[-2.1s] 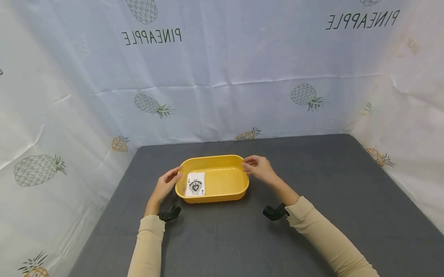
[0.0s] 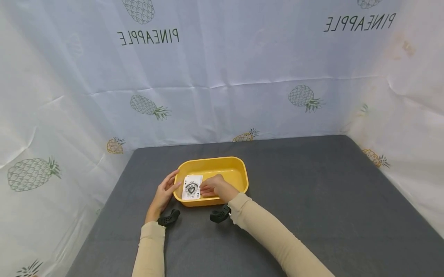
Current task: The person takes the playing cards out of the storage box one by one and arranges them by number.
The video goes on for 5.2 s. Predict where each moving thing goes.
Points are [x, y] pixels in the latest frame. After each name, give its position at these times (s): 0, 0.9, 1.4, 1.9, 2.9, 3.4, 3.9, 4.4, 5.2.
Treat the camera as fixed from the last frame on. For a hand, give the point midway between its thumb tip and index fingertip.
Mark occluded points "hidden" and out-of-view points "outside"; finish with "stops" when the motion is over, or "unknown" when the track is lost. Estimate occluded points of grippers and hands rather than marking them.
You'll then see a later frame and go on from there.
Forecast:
ace of spades playing card: [192, 188] [192, 187] [195, 183] [203, 174] [246, 149] [253, 162] stops
right hand: [200, 188] [198, 188] [200, 183] [209, 174] [255, 149] [265, 157] [262, 160] [257, 157] [227, 171]

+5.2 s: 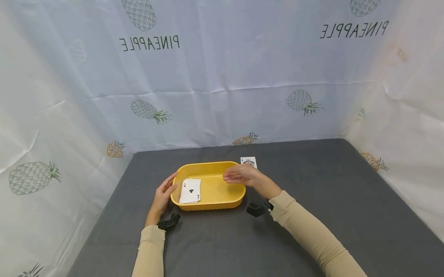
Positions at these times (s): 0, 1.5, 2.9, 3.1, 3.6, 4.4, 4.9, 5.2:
ace of clubs playing card: [191, 191] [191, 191] [189, 190] [188, 189] [194, 186] [199, 176] [220, 163] [233, 157]
right hand: [226, 174] [199, 191] [192, 190] [192, 191] [198, 189] [206, 180] [228, 167] [242, 160]

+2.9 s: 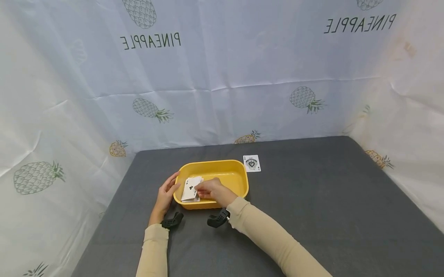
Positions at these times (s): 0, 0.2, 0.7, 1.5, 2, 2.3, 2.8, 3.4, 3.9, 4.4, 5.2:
ace of clubs playing card: [191, 189] [191, 188] [196, 185] [202, 175] [223, 162] [236, 156] [256, 151] [269, 155] [270, 160] stops
right hand: [195, 189] [195, 190] [201, 188] [209, 179] [231, 166] [245, 159] [264, 154] [279, 159] [279, 162] [285, 159] [275, 159]

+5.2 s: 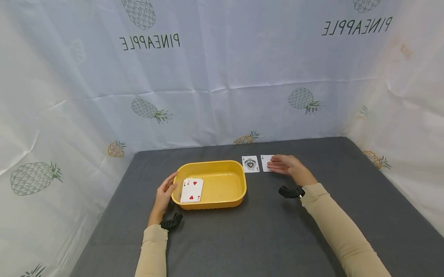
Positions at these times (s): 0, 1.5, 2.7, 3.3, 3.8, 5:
two of hearts playing card: [193, 190] [193, 190] [191, 190] [190, 188] [189, 187] [209, 176]
right hand: [274, 159] [217, 180] [199, 188] [193, 189] [194, 188] [218, 179]

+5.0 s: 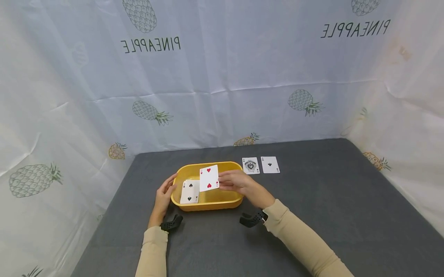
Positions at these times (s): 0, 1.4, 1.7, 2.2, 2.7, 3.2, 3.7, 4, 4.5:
two of hearts playing card: [209, 178] [259, 174] [259, 183] [255, 184] stops
right hand: [218, 180] [269, 177] [267, 185] [264, 186] [263, 186] [264, 188] [263, 188] [263, 186] [257, 176]

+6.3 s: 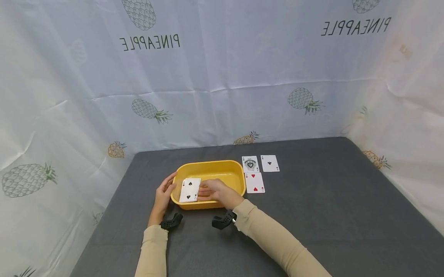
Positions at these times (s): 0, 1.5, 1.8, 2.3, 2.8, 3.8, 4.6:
two of spades playing card: [189, 190] [191, 184] [194, 182] [200, 178] [221, 176] [255, 171] [273, 177]
right hand: [199, 187] [197, 185] [199, 183] [208, 179] [230, 177] [265, 173] [282, 179]

